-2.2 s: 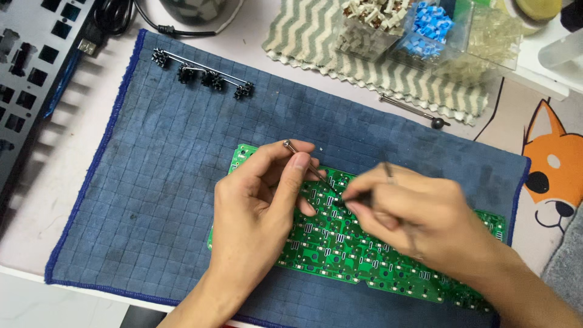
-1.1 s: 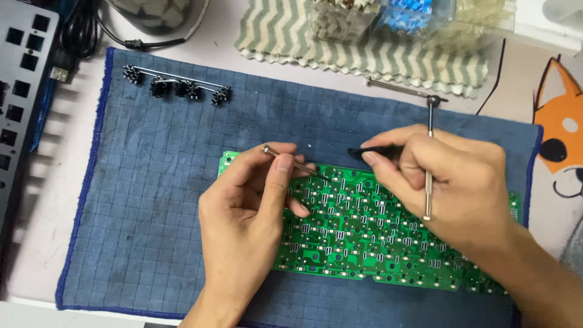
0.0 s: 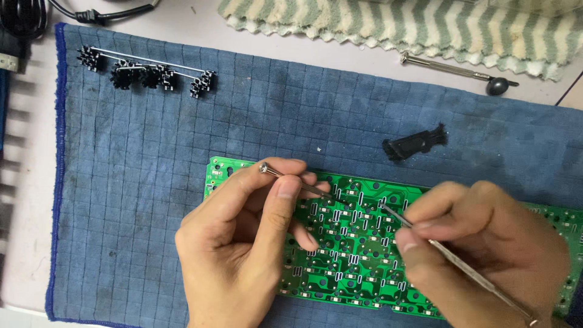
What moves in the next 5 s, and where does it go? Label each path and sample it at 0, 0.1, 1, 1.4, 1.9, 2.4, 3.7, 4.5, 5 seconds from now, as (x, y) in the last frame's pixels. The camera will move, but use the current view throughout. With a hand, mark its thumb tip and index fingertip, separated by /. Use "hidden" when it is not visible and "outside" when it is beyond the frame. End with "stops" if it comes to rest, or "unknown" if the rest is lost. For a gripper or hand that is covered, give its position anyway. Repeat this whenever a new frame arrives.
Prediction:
short silver precision screwdriver: (301, 184) (301, 185) (293, 183) (290, 181) (290, 181) (289, 181) stops
long silver precision screwdriver: (455, 261) (442, 264) (404, 263) (402, 259) (400, 255) (405, 256) (401, 261) (395, 257) (394, 262)
left hand: (293, 185)/(304, 173) (293, 184)/(304, 172) (286, 182)/(297, 170) (284, 182)/(295, 173) (285, 182)/(295, 174) (281, 181)/(293, 175) (274, 182)/(289, 166) stops
right hand: (400, 242)/(431, 247) (387, 244)/(419, 251) (356, 223)/(402, 254) (354, 223)/(409, 258) (357, 224)/(414, 258) (363, 228)/(397, 239) (352, 220)/(403, 263) (349, 216)/(402, 257) (347, 226)/(398, 255)

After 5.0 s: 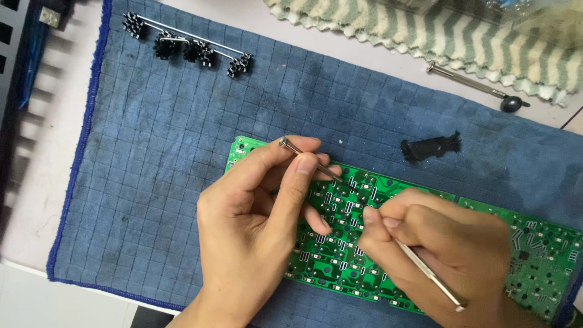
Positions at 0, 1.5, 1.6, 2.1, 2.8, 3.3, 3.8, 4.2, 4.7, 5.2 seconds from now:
right hand: (364, 216)/(413, 245) (366, 211)/(402, 244) (366, 205)/(399, 243) (367, 203)/(403, 244) (371, 204)/(398, 242) (371, 208)/(407, 244) (370, 205)/(405, 243) (372, 207)/(398, 248) (373, 218)/(403, 237) (369, 216)/(397, 244)

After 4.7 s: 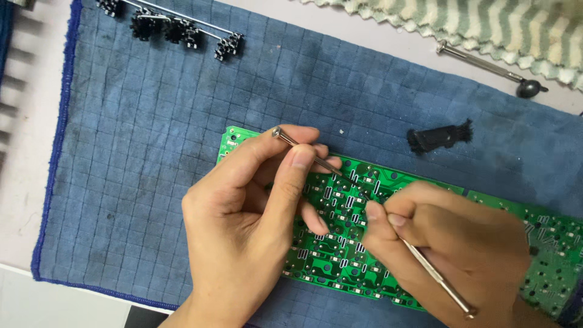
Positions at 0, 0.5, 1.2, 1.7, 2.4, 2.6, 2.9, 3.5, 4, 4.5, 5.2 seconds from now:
short silver precision screwdriver: (313, 157) (313, 157) (311, 159) (307, 162) (287, 150) (289, 153) (290, 157) (302, 160) (313, 155) stops
long silver precision screwdriver: (414, 251) (412, 251) (559, 246) (531, 240) (429, 254) (426, 272) (456, 230) (546, 228) (460, 245) (434, 253) (432, 244)
small black brush: (440, 138) (440, 138) (440, 138) (453, 184) (386, 203) (369, 208) (395, 164) (438, 136) stops
left hand: (307, 154)/(316, 143) (307, 156)/(318, 140) (303, 152)/(319, 146) (293, 151)/(308, 138) (267, 137)/(293, 126) (265, 139)/(291, 124) (266, 144)/(292, 128) (281, 149)/(304, 131) (300, 146)/(314, 133) (305, 149)/(316, 136) (307, 151)/(315, 137)
right hand: (375, 215)/(408, 235) (371, 212)/(400, 242) (532, 166)/(459, 152) (432, 199)/(434, 207) (380, 217)/(411, 250) (361, 251)/(402, 262) (395, 202)/(425, 202) outside/(461, 170) (397, 218)/(443, 232) (378, 220)/(430, 250) (378, 211)/(447, 240)

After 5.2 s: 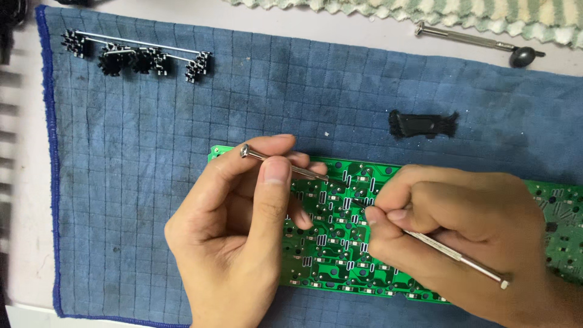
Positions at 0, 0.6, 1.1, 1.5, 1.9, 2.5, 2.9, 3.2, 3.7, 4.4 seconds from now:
short silver precision screwdriver: (291, 168) (291, 167) (292, 167) (291, 166) (277, 180) (262, 190) (272, 184) (265, 179) (270, 181) (268, 173)
long silver precision screwdriver: (428, 241) (439, 243) (437, 245) (440, 244) (449, 229) (472, 223) (480, 227) (472, 226) (456, 249) (444, 216)
left hand: (280, 164)/(289, 148) (281, 164)/(289, 147) (279, 163)/(290, 147) (278, 163)/(291, 148) (276, 181)/(278, 157) (265, 193)/(265, 167) (274, 188)/(271, 161) (272, 185)/(270, 159) (278, 188)/(274, 163) (276, 184)/(274, 155)
right hand: (370, 211)/(442, 236) (376, 214)/(442, 243) (380, 212)/(436, 246) (381, 216)/(450, 243) (387, 203)/(451, 237) (409, 203)/(450, 214) (410, 200)/(482, 229) (412, 197)/(479, 229) (388, 215)/(452, 256) (394, 188)/(430, 203)

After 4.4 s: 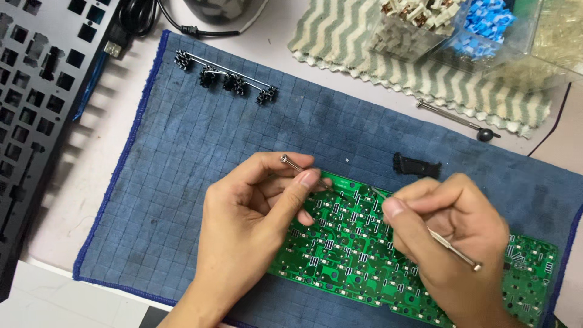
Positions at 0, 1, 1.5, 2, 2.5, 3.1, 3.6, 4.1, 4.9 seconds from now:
long silver precision screwdriver: (426, 230) (393, 244) (389, 248) (389, 251) (387, 248) (389, 247) stops
right hand: (392, 207)/(417, 219) (361, 220)/(407, 249) (355, 224)/(407, 249) (357, 223)/(394, 246) (357, 222)/(395, 247) (356, 223)/(400, 249) (358, 222)/(395, 247) (356, 222)/(394, 254) (359, 222)/(404, 252)

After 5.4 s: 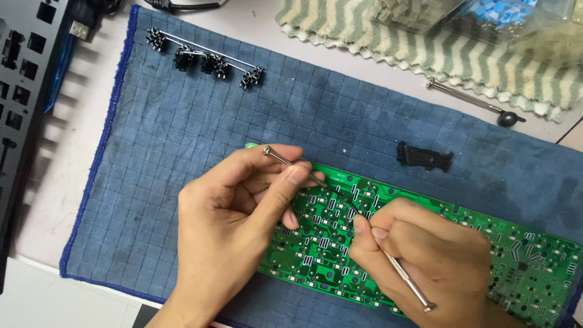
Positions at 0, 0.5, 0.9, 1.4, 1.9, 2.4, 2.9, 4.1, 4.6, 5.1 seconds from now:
right hand: (360, 214)/(385, 254) (351, 219)/(397, 260) (346, 217)/(395, 251) (349, 217)/(389, 246) (352, 215)/(401, 263) (353, 217)/(402, 262) (351, 215)/(402, 258) (350, 214)/(394, 252) (352, 219)/(396, 248) (353, 224)/(397, 253)

